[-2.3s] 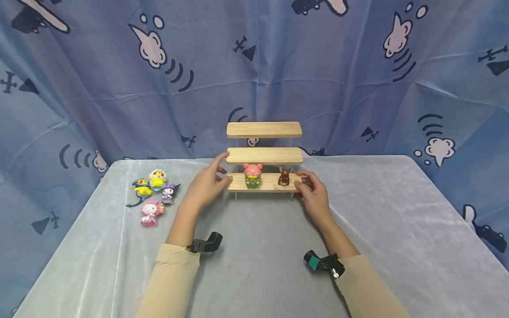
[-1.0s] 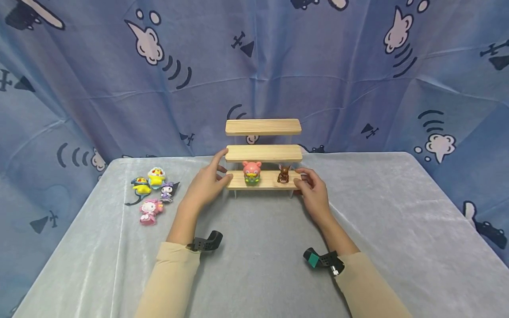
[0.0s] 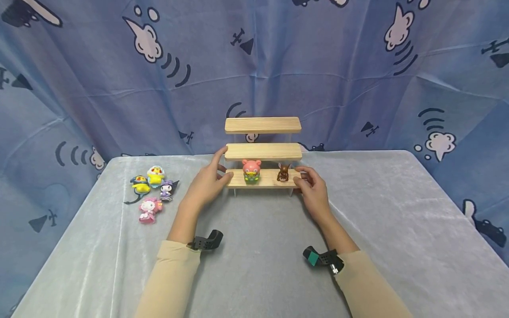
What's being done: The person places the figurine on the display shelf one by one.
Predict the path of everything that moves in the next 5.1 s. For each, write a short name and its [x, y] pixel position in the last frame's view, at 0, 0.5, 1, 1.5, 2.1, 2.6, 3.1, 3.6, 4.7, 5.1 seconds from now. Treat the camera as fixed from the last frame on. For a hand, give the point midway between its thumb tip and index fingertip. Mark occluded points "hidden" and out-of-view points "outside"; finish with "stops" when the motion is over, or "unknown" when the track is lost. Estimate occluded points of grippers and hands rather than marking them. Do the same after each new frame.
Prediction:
white-hooded yellow figurine: [156, 175] [156, 175] [156, 175] [156, 175] [156, 175] [156, 175] [157, 173] [157, 171] [170, 173] [170, 173]
left hand: [239, 159] [240, 159] [240, 159] [239, 160] [226, 161] [202, 161] [179, 163] [173, 165] [182, 168] [180, 168]

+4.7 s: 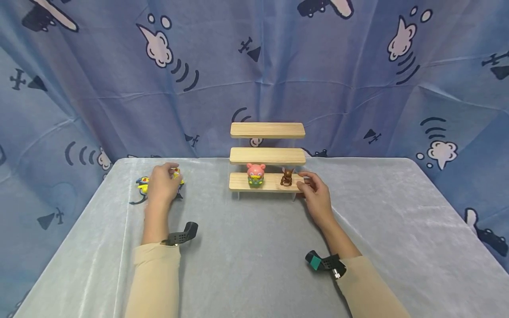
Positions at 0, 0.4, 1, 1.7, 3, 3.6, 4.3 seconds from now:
white-hooded yellow figurine: [176, 175] [175, 175] [174, 174] [185, 173] [182, 161] [191, 160] [197, 156]
left hand: [187, 170] [185, 170] [186, 171] [195, 170] [196, 154] [206, 154] [211, 151]

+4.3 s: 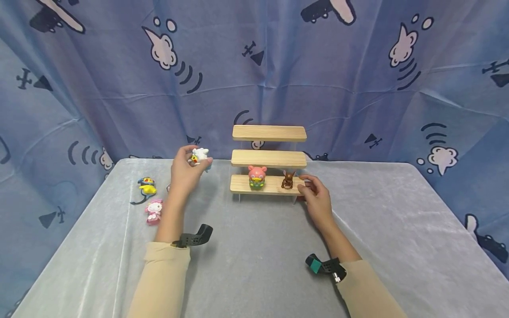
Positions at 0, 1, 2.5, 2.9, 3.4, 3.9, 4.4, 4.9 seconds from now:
white-hooded yellow figurine: [199, 157] [215, 156] [241, 146] [242, 145] [242, 149] [240, 148] [255, 151] [263, 150]
left hand: [213, 153] [230, 149] [254, 142] [257, 143] [249, 140] [248, 143] [262, 146] [272, 146]

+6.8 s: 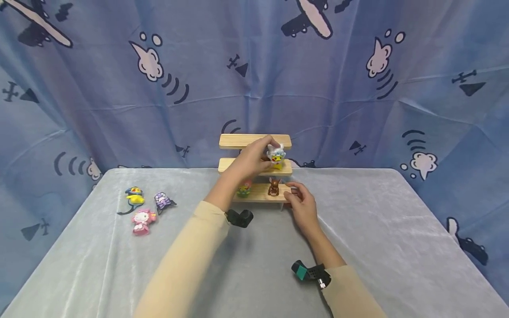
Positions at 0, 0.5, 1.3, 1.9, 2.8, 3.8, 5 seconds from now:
pink My Melody figurine: [142, 222] [142, 222] [142, 222] [142, 222] [142, 222] [144, 220] [146, 207]
left hand: [285, 156] [282, 158] [258, 155] [199, 185] [151, 197] [157, 216] [160, 204]

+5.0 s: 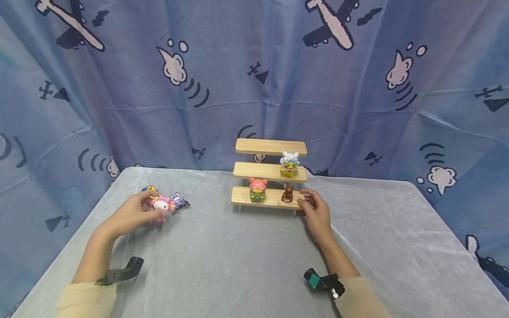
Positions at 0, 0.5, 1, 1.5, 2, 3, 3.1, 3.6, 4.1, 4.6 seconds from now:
pink My Melody figurine: [162, 207] [179, 192] [203, 171] [236, 154] [250, 155] [253, 162] [253, 163] [256, 163] stops
left hand: [175, 204] [192, 190] [216, 170] [247, 154] [261, 154] [264, 163] stops

